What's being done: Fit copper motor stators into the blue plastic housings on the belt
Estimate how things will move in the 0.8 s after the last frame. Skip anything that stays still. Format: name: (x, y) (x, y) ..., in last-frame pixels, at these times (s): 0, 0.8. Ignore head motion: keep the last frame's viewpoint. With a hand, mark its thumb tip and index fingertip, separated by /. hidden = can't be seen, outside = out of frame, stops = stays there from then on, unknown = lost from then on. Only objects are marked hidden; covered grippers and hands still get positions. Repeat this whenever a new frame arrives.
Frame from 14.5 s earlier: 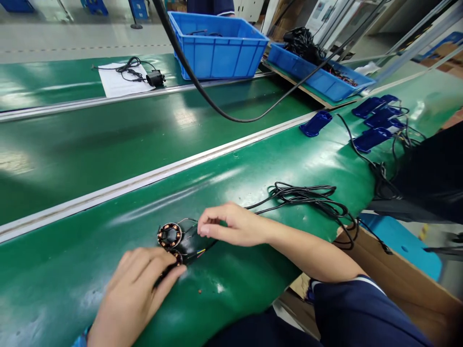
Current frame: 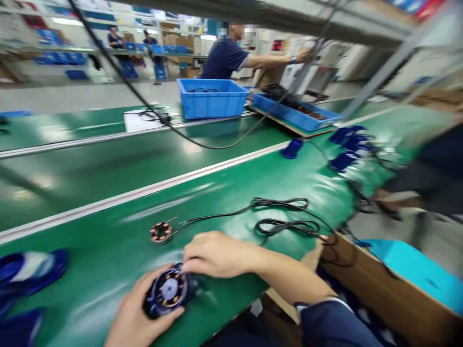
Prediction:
blue plastic housing: (30, 271) (137, 252)
right hand: (181, 273)/(185, 269) (155, 249)/(155, 219)

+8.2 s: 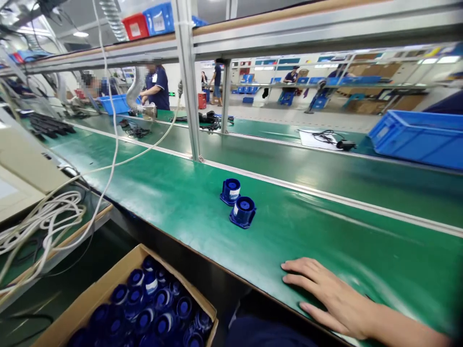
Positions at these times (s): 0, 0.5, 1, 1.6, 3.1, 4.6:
blue plastic housing: (231, 192) (231, 192) (231, 192) (231, 192) (248, 174) (250, 174)
blue plastic housing: (243, 212) (243, 212) (243, 212) (243, 209) (239, 183) (239, 183)
blue plastic housing: hidden hidden hidden (203, 192) (234, 202) (234, 199)
blue plastic housing: hidden hidden hidden (209, 211) (217, 218) (217, 218)
blue plastic housing: hidden hidden hidden (191, 178) (216, 169) (216, 169)
blue plastic housing: hidden hidden hidden (189, 183) (206, 183) (194, 188)
right hand: (303, 306)/(283, 281) (305, 304)/(286, 282) (305, 308)/(286, 286) (258, 209)/(250, 206) (253, 178)/(249, 167) (275, 229)/(271, 221)

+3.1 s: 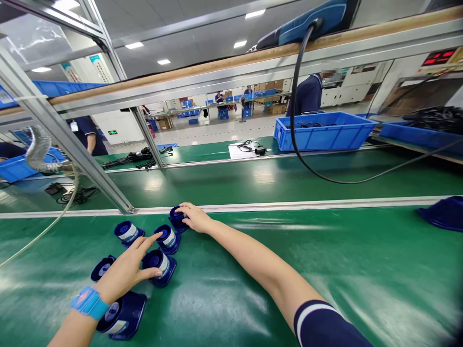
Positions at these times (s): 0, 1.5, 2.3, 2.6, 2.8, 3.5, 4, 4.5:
blue plastic housing: (158, 267) (164, 258) stops
blue plastic housing: (122, 316) (122, 316) (122, 316) (113, 288) (124, 265) (136, 263) stops
blue plastic housing: (104, 270) (117, 262) (134, 245) stops
left hand: (161, 266)/(161, 233) (122, 237)/(115, 225) (117, 325)/(128, 278) (122, 279)/(101, 264) (135, 257)/(110, 246) unknown
right hand: (183, 221)/(175, 212) (204, 282)/(200, 274) (205, 298)/(201, 289) (205, 301)/(201, 294) (207, 300)/(202, 294) (213, 311)/(209, 297) (213, 315)/(208, 296) (209, 315)/(206, 294)

